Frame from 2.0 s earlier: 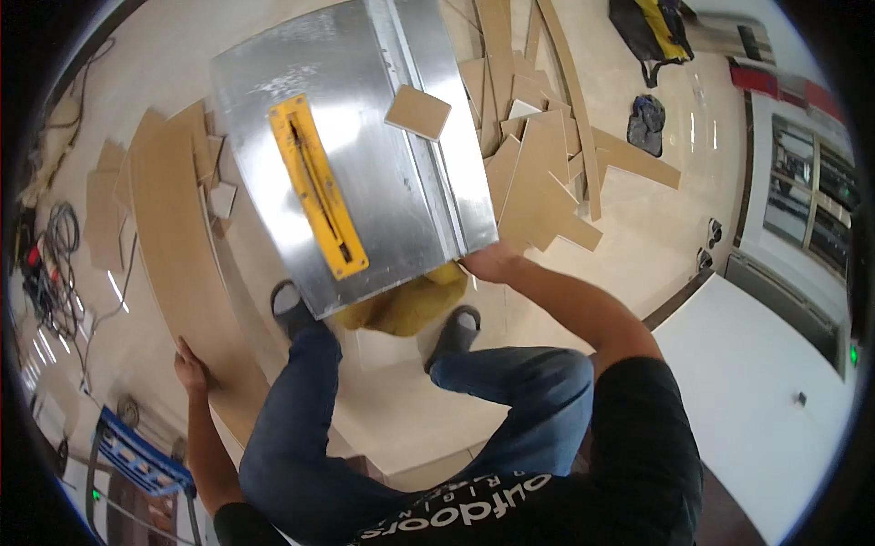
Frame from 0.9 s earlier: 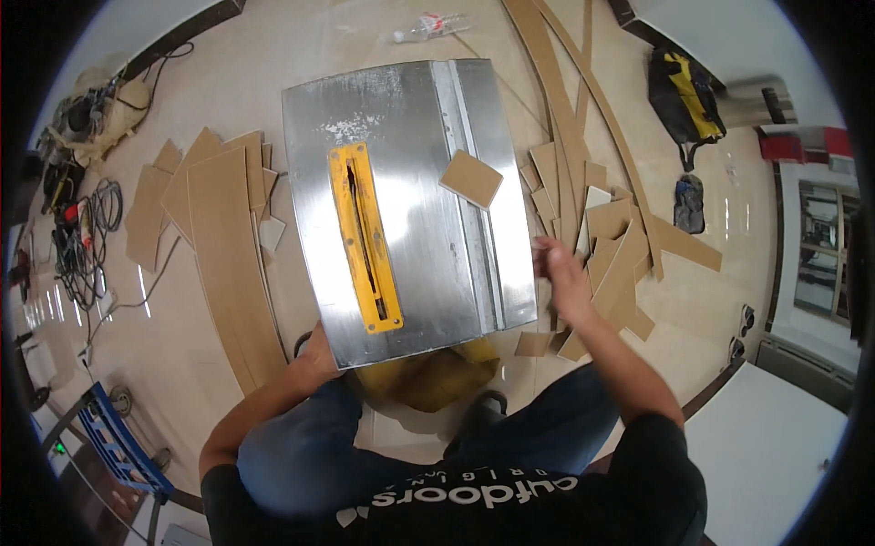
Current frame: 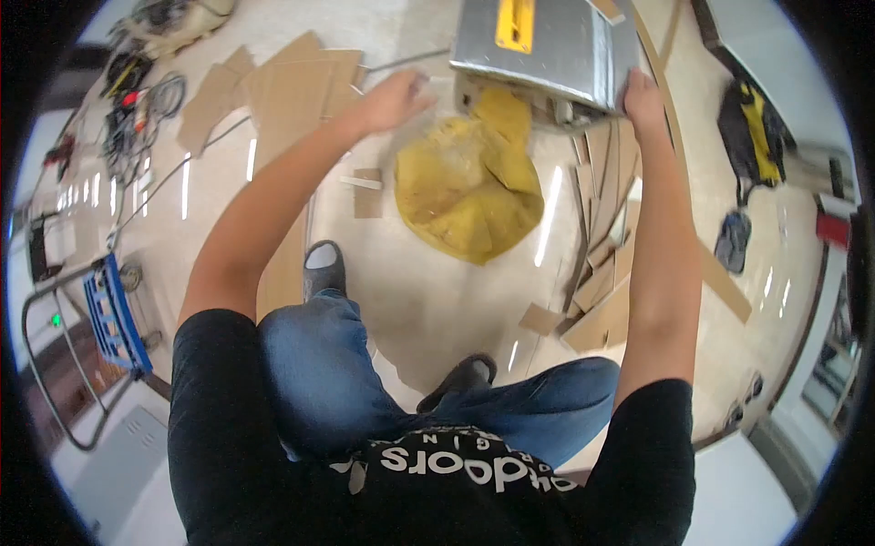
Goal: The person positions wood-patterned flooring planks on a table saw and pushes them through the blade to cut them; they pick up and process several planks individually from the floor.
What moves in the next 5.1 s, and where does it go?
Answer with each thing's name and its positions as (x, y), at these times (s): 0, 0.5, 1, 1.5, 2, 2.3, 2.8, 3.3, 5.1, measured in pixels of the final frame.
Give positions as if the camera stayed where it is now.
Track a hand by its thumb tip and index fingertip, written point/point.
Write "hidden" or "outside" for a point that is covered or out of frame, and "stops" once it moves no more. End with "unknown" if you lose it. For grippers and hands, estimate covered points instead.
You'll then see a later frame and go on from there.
metal table saw with yellow blade insert: (544, 38) (550, 31) (564, 34) (570, 35) (554, 28) (551, 58) (583, 70) (534, 54) (534, 54)
long wood-patterned flooring plank: (284, 171) (284, 171) (267, 227) (267, 208) (305, 169) (296, 171) (293, 167) (240, 103) outside
left hand: (431, 100)/(422, 80) (276, 288)/(264, 278) (279, 237)/(260, 243) (283, 241)/(259, 240) (284, 250)/(268, 249) (270, 256)/(268, 263) (273, 247)/(271, 264) (212, 220)/(216, 243) (434, 48)/(427, 47)
right hand: (631, 67)/(629, 76) (628, 83)/(622, 93) (646, 89)/(639, 100) (654, 103)/(650, 107) (644, 9)/(651, 0) (642, 3)/(642, 1) outside (675, 43)/(671, 34) (579, 61)/(580, 73)

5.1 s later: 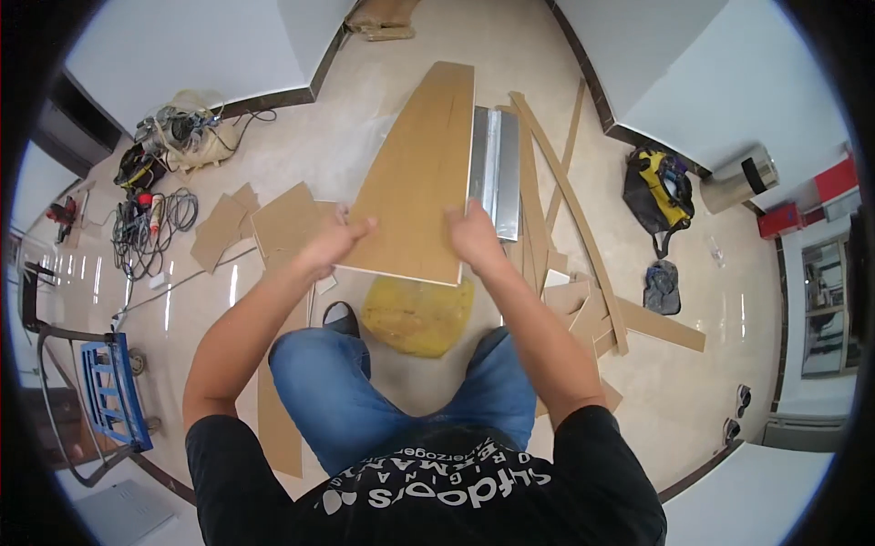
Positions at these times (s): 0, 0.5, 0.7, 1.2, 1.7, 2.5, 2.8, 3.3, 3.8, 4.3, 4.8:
long wood-patterned flooring plank: (421, 171) (422, 123) (438, 109) (431, 100) (429, 110) (427, 115) (427, 118) stops
left hand: (383, 227)/(380, 221) (397, 163)/(389, 161) (413, 143)/(399, 143) (417, 120)/(399, 119) (414, 124)/(399, 121) (415, 126)/(401, 123) (415, 126)/(400, 122) (414, 127)/(399, 123) (413, 128)/(400, 125) stops
right hand: (454, 216)/(460, 219) (459, 175)/(463, 173) (465, 157)/(467, 157) (461, 125)/(461, 121) (460, 127)/(460, 123) (460, 129)/(460, 125) (460, 130)/(460, 123) (460, 130)/(460, 125) (457, 133)/(459, 128) (457, 134)/(459, 128) (456, 140)/(457, 136)

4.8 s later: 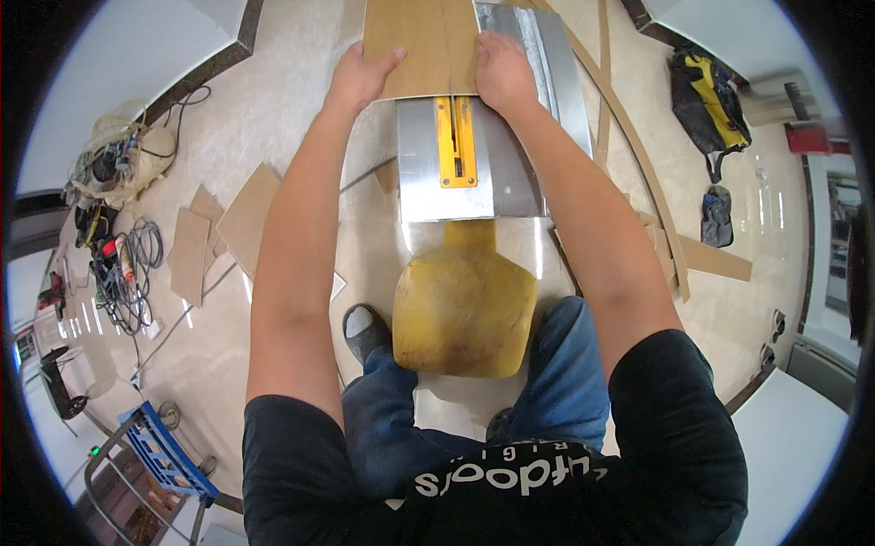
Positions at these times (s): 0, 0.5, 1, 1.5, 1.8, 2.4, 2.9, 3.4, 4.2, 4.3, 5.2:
long wood-patterned flooring plank: (421, 33) (419, 37) (422, 40) (423, 44) (426, 49) (424, 52) (425, 58) (426, 68) (425, 49) (427, 55) (428, 80)
left hand: (404, 53)/(378, 47) (402, 60)/(378, 55) (403, 67)/(375, 60) (406, 75)/(375, 67) (408, 82)/(380, 72) (404, 99)/(378, 84) (404, 113)/(377, 98) (405, 136)/(376, 114) (393, 139)/(360, 117) (405, 127)/(376, 101) (418, 100)/(388, 80)
right hand: (482, 50)/(480, 43) (484, 55)/(483, 41) (487, 62)/(485, 48) (488, 71)/(487, 60) (491, 80)/(490, 67) (491, 99)/(492, 79) (492, 114)/(493, 93) (494, 137)/(495, 113) (487, 152)/(488, 122) (492, 155)/(492, 126) (498, 172)/(500, 143)

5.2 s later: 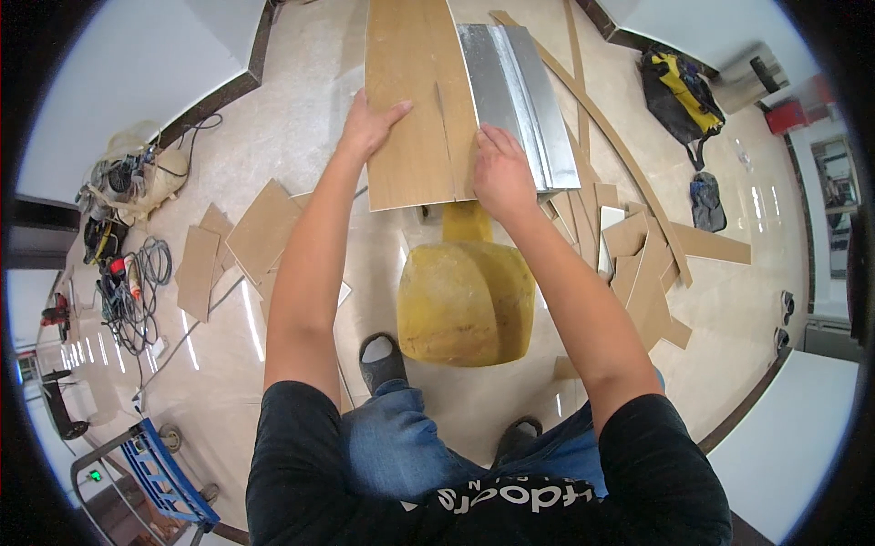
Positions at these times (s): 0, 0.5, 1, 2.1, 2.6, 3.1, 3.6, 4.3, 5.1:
long wood-patterned flooring plank: (417, 85) (418, 93) (422, 105) (420, 125) (425, 141) (423, 146) (426, 157) (423, 167) (430, 179)
right hand: (483, 156)/(482, 133) (486, 173)/(485, 148) (489, 192)/(488, 166) (491, 227)/(492, 194) (494, 252)/(498, 219) (496, 266)/(497, 233) (498, 285)/(500, 254) (499, 305)/(502, 272) (507, 339)/(510, 304)

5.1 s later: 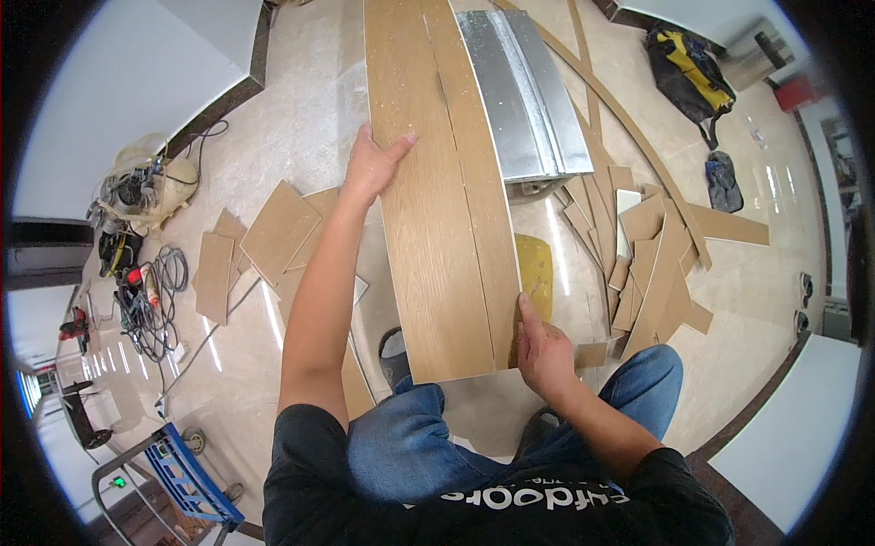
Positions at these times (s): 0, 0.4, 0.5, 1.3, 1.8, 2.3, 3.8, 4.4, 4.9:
long wood-patterned flooring plank: (437, 171) (438, 181) (438, 184) (443, 193) (444, 204) (445, 215) (448, 228) (448, 235) (453, 235)
left hand: (408, 134)/(384, 126) (405, 114)/(386, 109) (406, 119)/(386, 113) (410, 130)/(387, 124) (412, 141)/(391, 135) (414, 161)/(389, 150) (419, 159)/(391, 152) (418, 178)/(386, 167) (423, 178)/(387, 174)
right hand: (524, 330)/(525, 295) (523, 337)/(524, 302) (523, 343)/(525, 307) (491, 298)/(489, 285) (488, 321)/(490, 302) (491, 340)/(493, 325) (493, 351)/(495, 334) (495, 367)/(497, 355) (493, 366)/(496, 359)

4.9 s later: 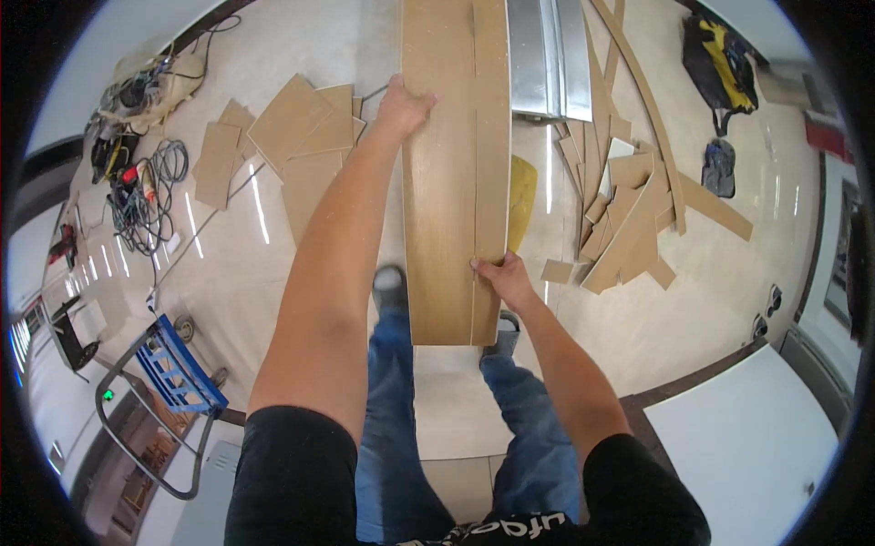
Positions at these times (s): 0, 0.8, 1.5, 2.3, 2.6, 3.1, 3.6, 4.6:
long wood-patterned flooring plank: (455, 147) (454, 155) (450, 172) (453, 189) (452, 197) (453, 208) (451, 215) (458, 224)
left hand: (437, 96)/(403, 85) (436, 117)/(404, 107) (433, 147)/(400, 133) (436, 186)/(403, 172) (439, 203)/(405, 189) (438, 227)/(406, 211) (432, 183)/(405, 181) (436, 190)/(410, 189)
right hand: (472, 263)/(474, 257) (471, 281)/(475, 275) (469, 305)/(473, 298) (469, 333)/(472, 324) (469, 342)/(473, 336) (469, 359)/(473, 351) (468, 368)/(469, 360) (468, 389)/(471, 381)

